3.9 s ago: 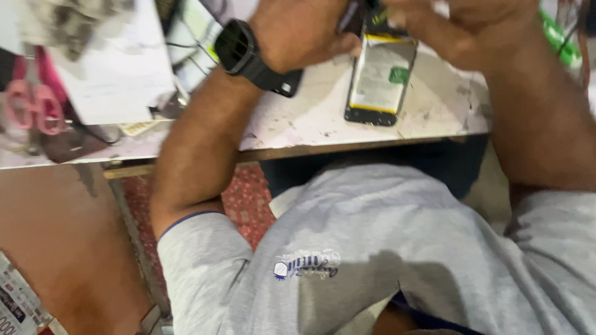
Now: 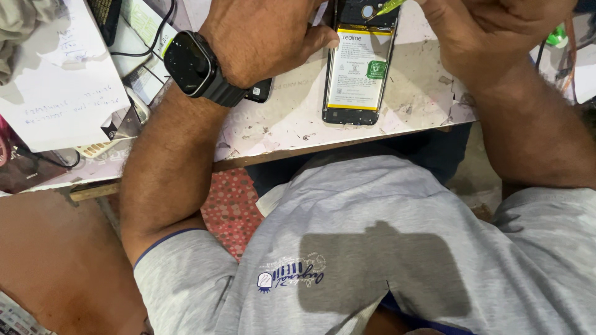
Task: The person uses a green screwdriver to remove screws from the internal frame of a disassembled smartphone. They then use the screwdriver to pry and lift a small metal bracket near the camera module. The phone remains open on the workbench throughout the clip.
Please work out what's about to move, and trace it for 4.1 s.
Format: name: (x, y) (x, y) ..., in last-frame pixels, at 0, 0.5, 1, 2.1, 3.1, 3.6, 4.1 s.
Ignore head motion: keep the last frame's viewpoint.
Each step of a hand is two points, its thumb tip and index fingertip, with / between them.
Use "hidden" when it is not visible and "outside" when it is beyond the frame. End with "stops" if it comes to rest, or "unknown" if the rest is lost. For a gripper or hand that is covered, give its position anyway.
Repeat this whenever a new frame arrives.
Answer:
left hand: (334, 38)/(314, 5) (336, 39)/outside (337, 39)/outside (336, 39)/outside (335, 38)/outside (334, 40)/(308, 4) (331, 39)/(307, 4)

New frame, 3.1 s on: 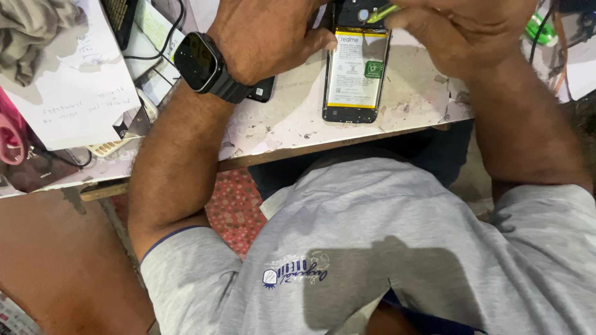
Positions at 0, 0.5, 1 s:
left hand: (334, 40)/(323, 4) (332, 43)/(307, 9) (330, 41)/(307, 10)

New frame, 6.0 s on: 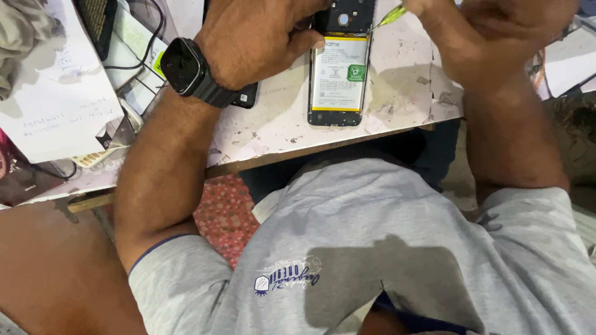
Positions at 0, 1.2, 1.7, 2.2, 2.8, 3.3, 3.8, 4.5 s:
green screwdriver: (394, 15) (381, 17) (381, 17) (380, 19) (382, 16) (385, 13) (384, 11) (391, 10)
left hand: (321, 44)/(325, 5) (315, 42)/(311, 18) (320, 43)/(312, 18) (323, 43)/(321, 10) (323, 45)/(323, 7) (322, 45)/(325, 4) unknown
right hand: (421, 10)/(456, 29) (408, 12)/(444, 32) (409, 10)/(448, 33) (396, 32)/(428, 30) (406, 21)/(414, 7) (401, 23)/(419, 13) (383, 19)/outside (409, 10)/outside

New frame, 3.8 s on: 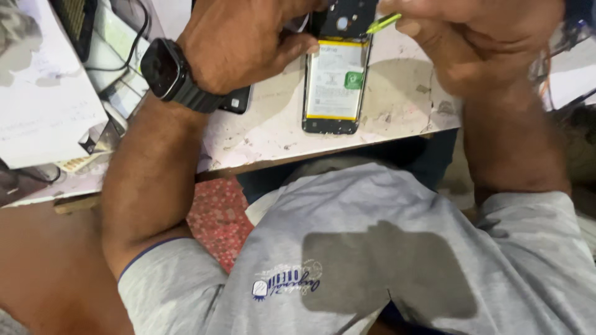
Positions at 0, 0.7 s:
right hand: (383, 31)/(397, 12) (412, 22)/(419, 8)

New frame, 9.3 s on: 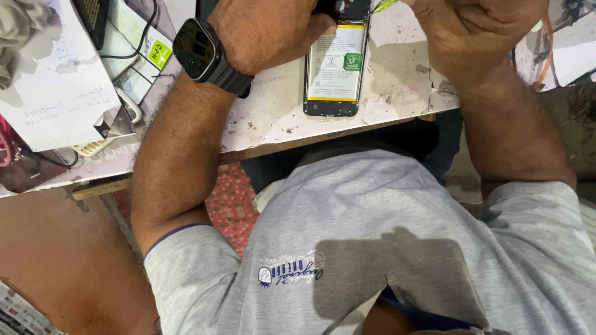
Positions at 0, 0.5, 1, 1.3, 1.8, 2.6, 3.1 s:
green screwdriver: hidden (384, 12) (382, 11) (393, 5) (396, 3) (392, 10) (389, 10)

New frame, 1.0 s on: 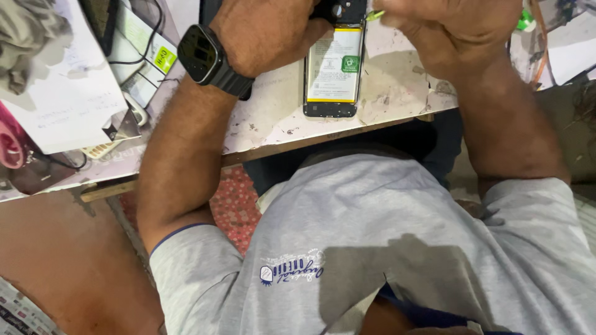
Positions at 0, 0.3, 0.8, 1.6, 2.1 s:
green screwdriver: (375, 15) (384, 8) (387, 7) (384, 13) (381, 13)
left hand: (329, 26)/(321, 1) (326, 31)/outside (324, 34)/outside (322, 32)/outside (322, 30)/outside
right hand: (374, 33)/(385, 13) outside outside (388, 5)/outside (386, 11)/outside

